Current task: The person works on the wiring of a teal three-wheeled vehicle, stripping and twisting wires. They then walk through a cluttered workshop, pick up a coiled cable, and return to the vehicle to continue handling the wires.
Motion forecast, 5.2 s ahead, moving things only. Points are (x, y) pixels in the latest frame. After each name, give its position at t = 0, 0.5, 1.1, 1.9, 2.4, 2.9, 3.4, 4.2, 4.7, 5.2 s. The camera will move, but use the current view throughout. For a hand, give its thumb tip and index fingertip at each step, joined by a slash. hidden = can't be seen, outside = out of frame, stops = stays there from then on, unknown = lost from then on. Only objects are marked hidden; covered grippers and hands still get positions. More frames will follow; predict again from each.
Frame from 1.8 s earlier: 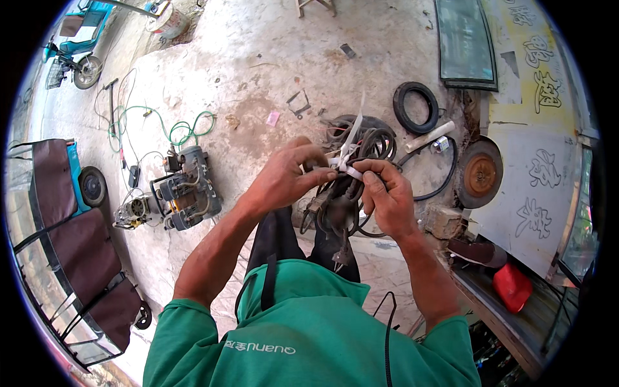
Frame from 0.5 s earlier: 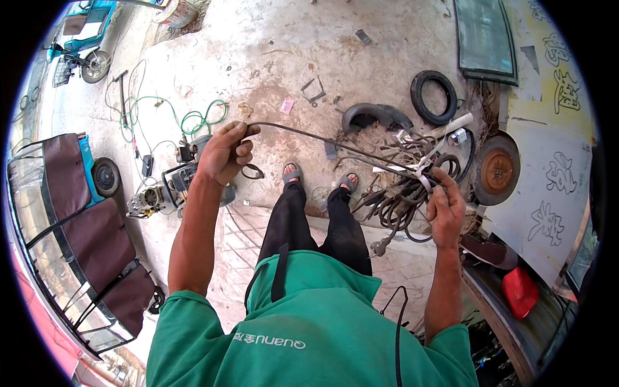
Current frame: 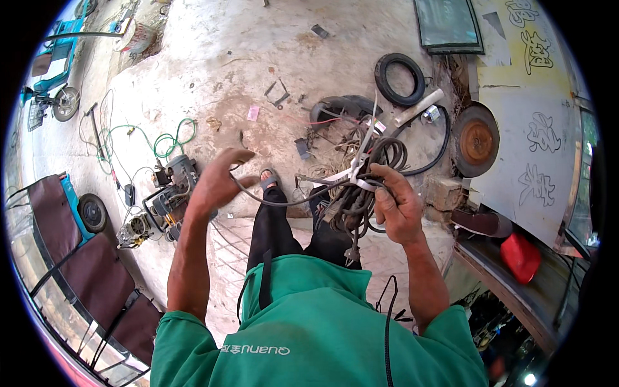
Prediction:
tangled cable bundle with white tie: (360, 184) (351, 187) (335, 193) (325, 194) (339, 192) (324, 174) (307, 161) (323, 162) (343, 171) (352, 172)
left hand: (257, 180)/(252, 157) (338, 219)/(331, 177) (324, 239)/(323, 192) (309, 240)/(309, 201) (328, 220)/(319, 185) (319, 198)/(311, 170) (284, 177)/(282, 164) (314, 171)/(308, 162) (338, 180)/(328, 171) (342, 174)/(336, 173)
right hand: (381, 190)/(374, 170) (343, 224)/(337, 203) (331, 249)/(327, 225) (330, 254)/(337, 246) (325, 239)/(336, 242) (359, 251)/(362, 250) (398, 240)/(385, 254) (360, 211)/(355, 227) (343, 199)/(341, 218) (368, 208)/(372, 213)

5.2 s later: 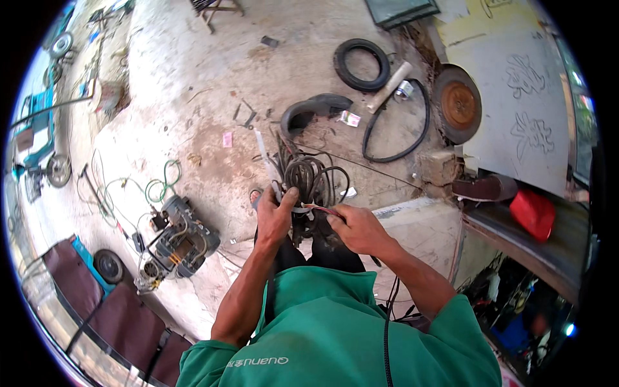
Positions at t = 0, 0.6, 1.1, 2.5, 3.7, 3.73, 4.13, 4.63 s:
tangled cable bundle with white tie: (307, 184) (313, 175) (312, 181) (324, 179) (439, 305) (444, 309) (466, 336) (490, 326)
left hand: (295, 188)/(293, 188) (300, 183)/(295, 176) (310, 192)/(303, 177) (315, 189)/(309, 176) (445, 298)/(438, 293) (449, 303)/(443, 298) (472, 332)/(467, 328) (491, 325)/(486, 319)
right hand: (331, 217)/(339, 220) (362, 188)/(356, 188) (359, 183)/(356, 188) (334, 206)/(341, 203) (431, 318)/(439, 313) (435, 322)/(442, 318) (460, 346)/(464, 342) (484, 338)/(489, 335)

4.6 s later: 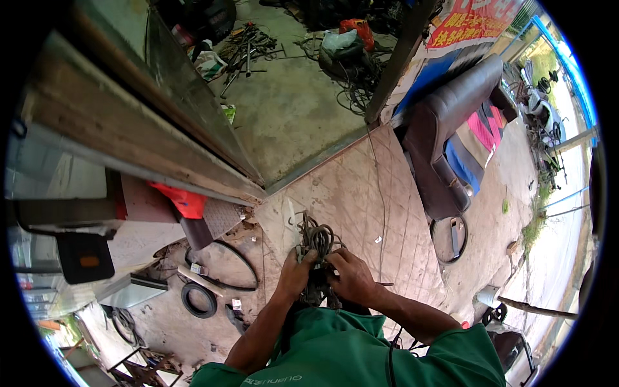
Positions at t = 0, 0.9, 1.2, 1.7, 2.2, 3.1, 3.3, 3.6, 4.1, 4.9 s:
tangled cable bundle with white tie: (316, 256) (330, 67) (315, 28) (300, 2) outside outside outside outside outside hidden
left hand: (314, 252)/(312, 251) (330, 67)/(322, 72) (311, 29)/(307, 39) (291, 3)/(292, 7) outside outside outside outside outside outside
right hand: (330, 276)/(329, 260) (344, 71)/(344, 73) (321, 26)/(322, 28) outside/(300, 1) outside outside outside outside outside outside

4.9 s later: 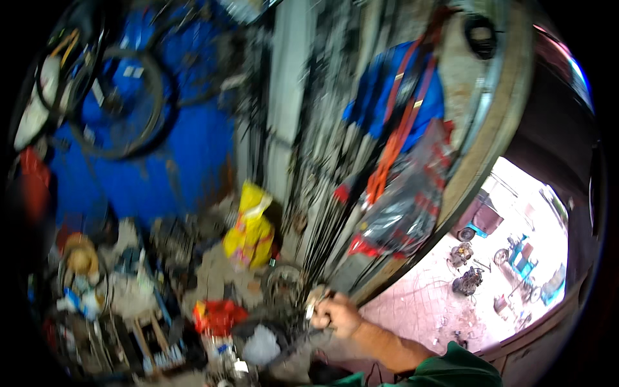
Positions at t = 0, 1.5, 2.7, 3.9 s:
tangled cable bundle with white tie: hidden outside outside (233, 378)
left hand: (220, 386)/(206, 379) outside outside (223, 383)/(215, 379)
right hand: (320, 311)/(316, 304) (285, 294)/(276, 299) (248, 288)/(228, 293) (359, 320)/(351, 325)

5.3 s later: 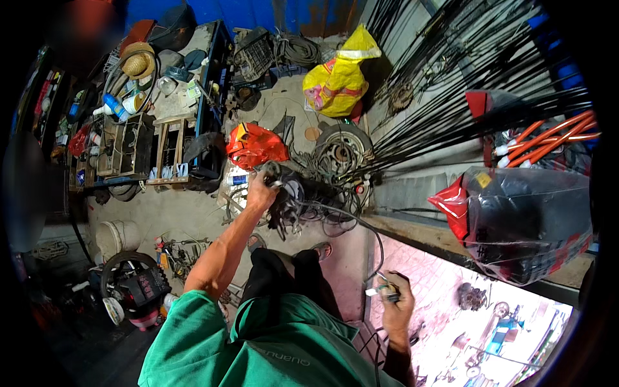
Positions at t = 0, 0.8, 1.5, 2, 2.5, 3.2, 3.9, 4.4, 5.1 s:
left hand: (278, 187)/(271, 173) (277, 208)/(280, 206) unknown
right hand: (382, 287)/(387, 275) (403, 298)/(404, 286) unknown

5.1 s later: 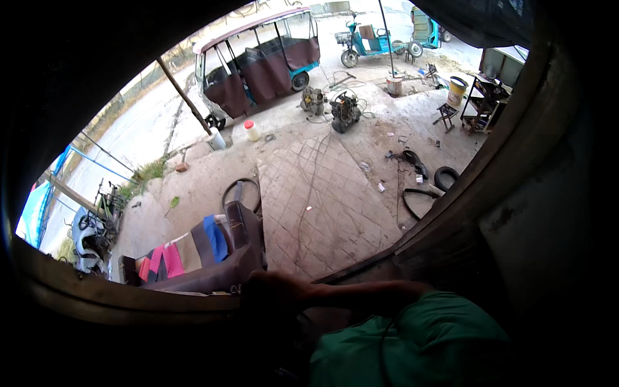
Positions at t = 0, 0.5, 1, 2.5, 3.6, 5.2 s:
coil of thin black cable: hidden (360, 199) (360, 149) (364, 87) (380, 70) (428, 61)
left hand: outside/(229, 385) (289, 267)/(289, 261) (275, 164)/(276, 165) (334, 90)/(334, 91) (348, 63)/(349, 62) (406, 51)/(405, 50)
right hand: (260, 305)/(249, 286) (370, 186)/(368, 189) (370, 141)/(371, 142) (374, 88)/(373, 89) (385, 78)/(386, 80) (429, 68)/(430, 70)

